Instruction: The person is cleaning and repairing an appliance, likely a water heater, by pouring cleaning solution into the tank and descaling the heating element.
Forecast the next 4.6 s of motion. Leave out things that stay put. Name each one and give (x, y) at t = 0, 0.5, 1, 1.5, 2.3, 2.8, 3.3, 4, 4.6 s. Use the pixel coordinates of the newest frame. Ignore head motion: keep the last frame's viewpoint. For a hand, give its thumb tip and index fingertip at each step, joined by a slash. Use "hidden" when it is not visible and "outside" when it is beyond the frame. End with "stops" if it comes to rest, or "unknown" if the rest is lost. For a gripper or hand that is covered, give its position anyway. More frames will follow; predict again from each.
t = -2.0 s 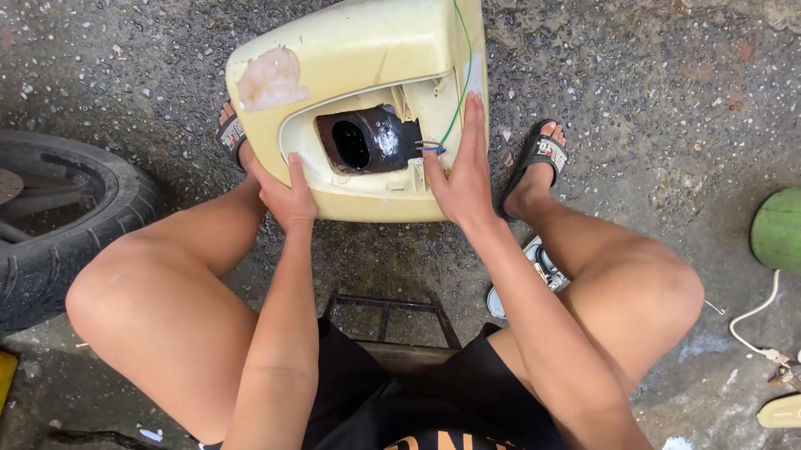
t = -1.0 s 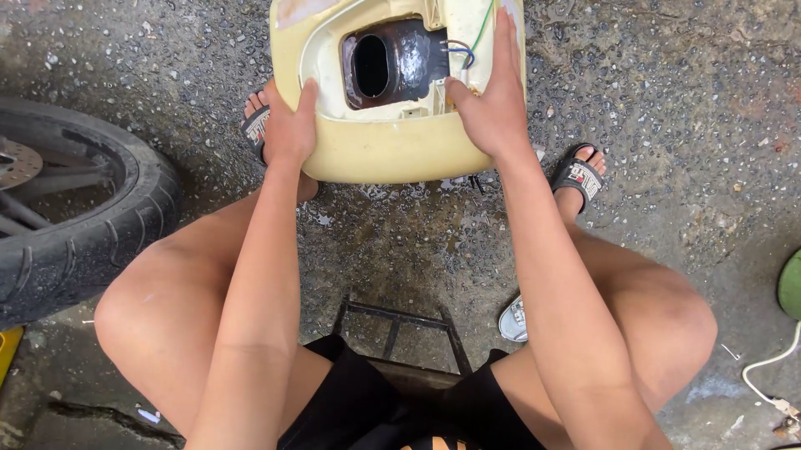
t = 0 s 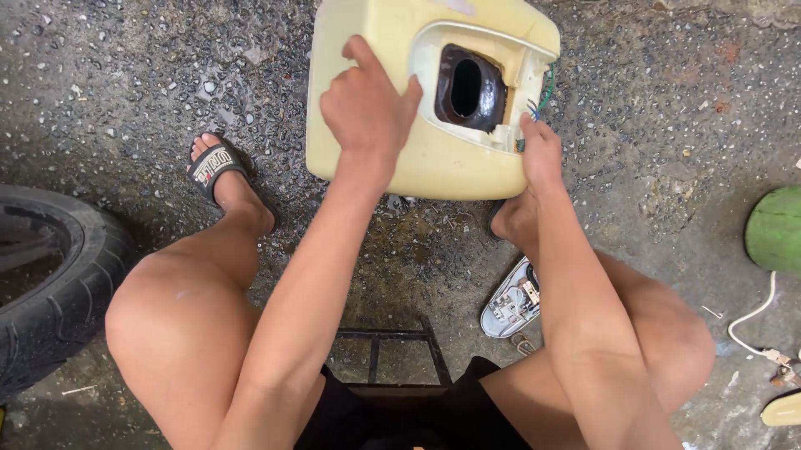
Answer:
cream-colored water heater: (432, 90) (441, 140) (429, 125) (408, 138) (445, 134) (411, 112) (456, 127) (437, 111) (357, 115)
left hand: (418, 74)/(350, 58) (381, 145)/(325, 115) (387, 136)/(325, 117) (342, 163)/(282, 146) (377, 98)/(329, 66) (371, 123)/(318, 126) (429, 82)/(389, 65) (382, 84)/(326, 71) (305, 147)/(252, 165)
right hand: (526, 115)/(514, 126) (503, 199)/(498, 201) (518, 154)/(519, 178) (495, 165)/(497, 175) (494, 197)/(490, 210) (513, 126)/(513, 147) (504, 191)/(498, 203) (501, 160)/(506, 151) (453, 106)/(463, 90)

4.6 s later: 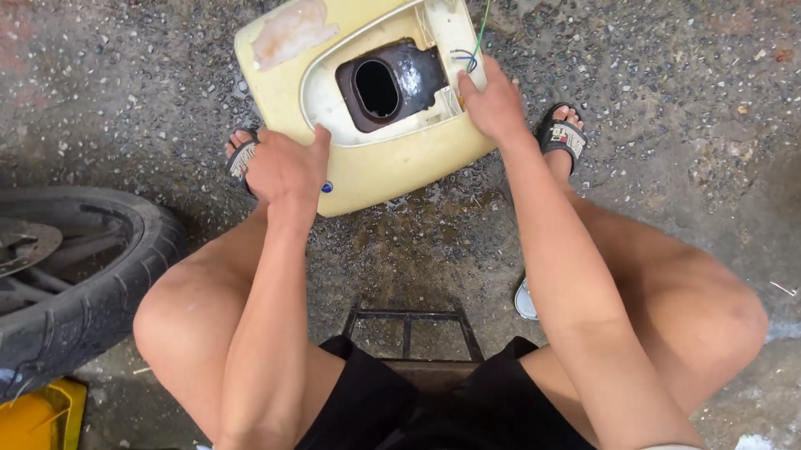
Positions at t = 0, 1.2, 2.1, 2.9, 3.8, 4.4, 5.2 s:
cream-colored water heater: (369, 90) (450, 79) (397, 66) (367, 70) (369, 68) (395, 56) (428, 62)
left hand: (321, 124)/(275, 146) (388, 64)/(334, 43) (336, 78)/(274, 67) (314, 94)/(266, 101) (320, 90)/(272, 99) (336, 69)/(280, 62) (369, 60)/(307, 31)
right hand: (464, 71)/(475, 56) (520, 127)/(539, 124) (495, 92)/(513, 83) (471, 74)/(488, 60) (477, 74)/(473, 63) (488, 91)/(486, 84) (508, 114)/(504, 109)

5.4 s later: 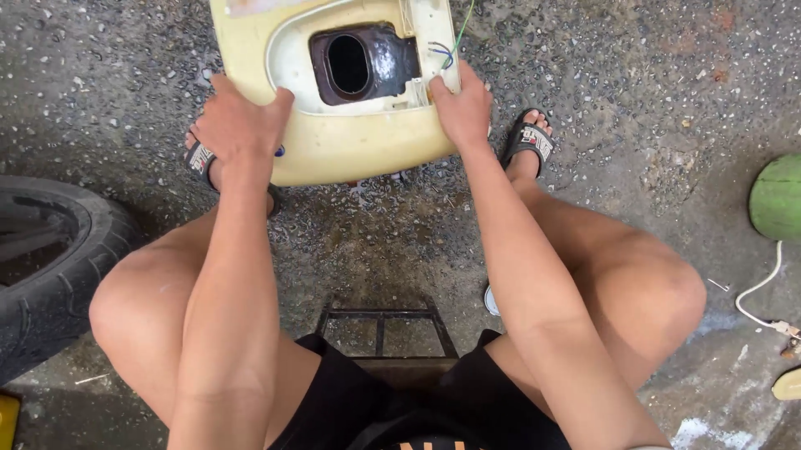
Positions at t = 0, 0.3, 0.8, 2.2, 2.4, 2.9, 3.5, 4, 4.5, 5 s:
cream-colored water heater: (338, 70) (431, 78) (371, 63) (296, 57) (355, 55) (385, 67) (393, 79) (369, 140) (362, 163) (369, 164)
left hand: (283, 89)/(233, 92) (399, 65)/(341, 32) (307, 74)/(257, 71) (227, 87)/(208, 102) (283, 63)/(244, 74) (310, 44)/(270, 43) (321, 35)/(273, 1) (298, 147)/(251, 141) (300, 186)/(247, 173) (307, 196)/(255, 179)
right hand: (440, 79)/(440, 60) (511, 137)/(512, 147) (457, 102)/(484, 85) (373, 76)/(409, 18) (432, 84)/(449, 49) (440, 129)/(476, 109) (446, 134)/(487, 120) (436, 142)/(483, 115) (426, 178)/(477, 150) (429, 189)/(472, 163)

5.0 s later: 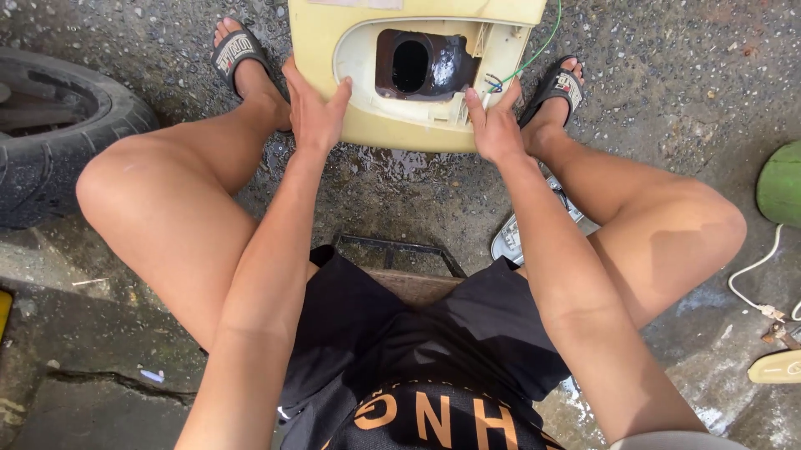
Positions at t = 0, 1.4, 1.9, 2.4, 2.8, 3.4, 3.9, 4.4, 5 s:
cream-colored water heater: (413, 56) (411, 97) (412, 94) (409, 95) (416, 69) (462, 83) (471, 75) (454, 85) (451, 85)
left hand: (347, 81)/(296, 56) (349, 152)/(305, 139) (349, 134)/(304, 118) (348, 146)/(305, 129) (354, 104)/(294, 64) (379, 99)/(336, 35) (393, 86)/(342, 25) (375, 105)/(323, 53) (373, 93)/(327, 40)
right hand: (470, 91)/(513, 75) (455, 157)/(496, 150) (464, 141)/(502, 133) (458, 150)/(498, 145) (480, 97)/(499, 102) (494, 130)/(522, 136) (510, 108)/(539, 113) (499, 116)/(527, 119) (497, 119)/(525, 122)

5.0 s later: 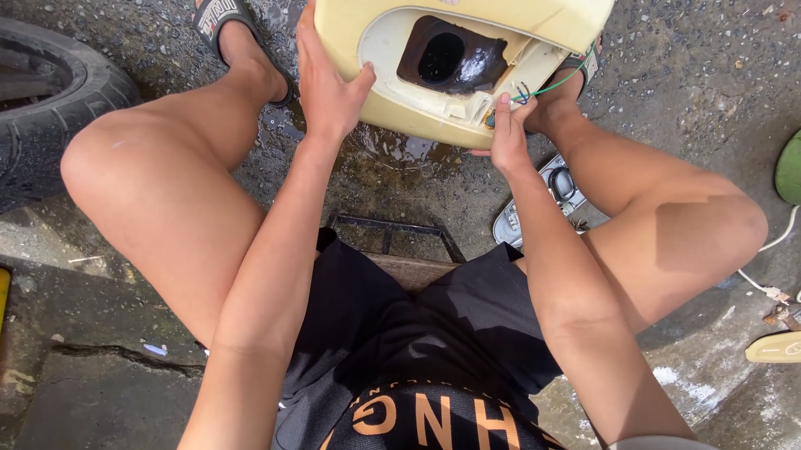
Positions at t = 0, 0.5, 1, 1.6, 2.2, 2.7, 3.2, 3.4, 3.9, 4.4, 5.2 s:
cream-colored water heater: (456, 55) (477, 54) (475, 44) (447, 44) (441, 53) (481, 42) (458, 47) (492, 50) (444, 50) (494, 44) (500, 50)
left hand: (368, 66)/(314, 3) (386, 60)/outside (384, 58)/outside (361, 69)/(306, 9) (357, 67)/(304, 9) (390, 46)/outside (373, 52)/outside (397, 38)/outside (356, 64)/(301, 1) (401, 31)/outside (409, 25)/outside
right hand: (505, 94)/(536, 97) (509, 105)/(536, 113) (515, 94)/(542, 102) (504, 86)/(537, 88) (499, 92)/(533, 93) (520, 88)/(546, 92) (515, 80)/(541, 75) (522, 92)/(541, 87) (504, 89)/(535, 90) (525, 94)/(549, 101) (518, 105)/(531, 108)

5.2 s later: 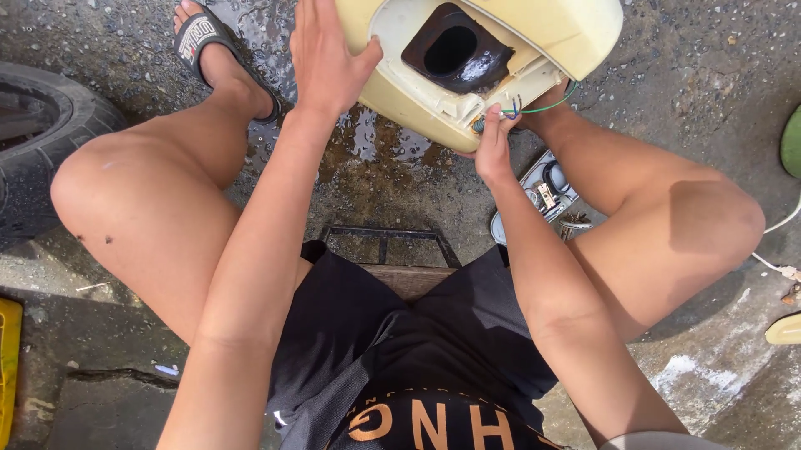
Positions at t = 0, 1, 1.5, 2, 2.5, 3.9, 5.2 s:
cream-colored water heater: (473, 53) (424, 56) (477, 49) (414, 34) (463, 36) (438, 1) (413, 6)
left hand: (376, 37)/outside (335, 78)/(279, 25) (378, 46)/outside (341, 54)/(276, 8) (369, 45)/outside (359, 60)/(290, 11) (338, 66)/(282, 34)
right hand: (498, 105)/(514, 106) (480, 103)/(513, 103) (507, 94)/(532, 91) (495, 49)/(529, 47) (504, 89)/(531, 93) (511, 51)/(535, 54) (492, 58)/(518, 56)

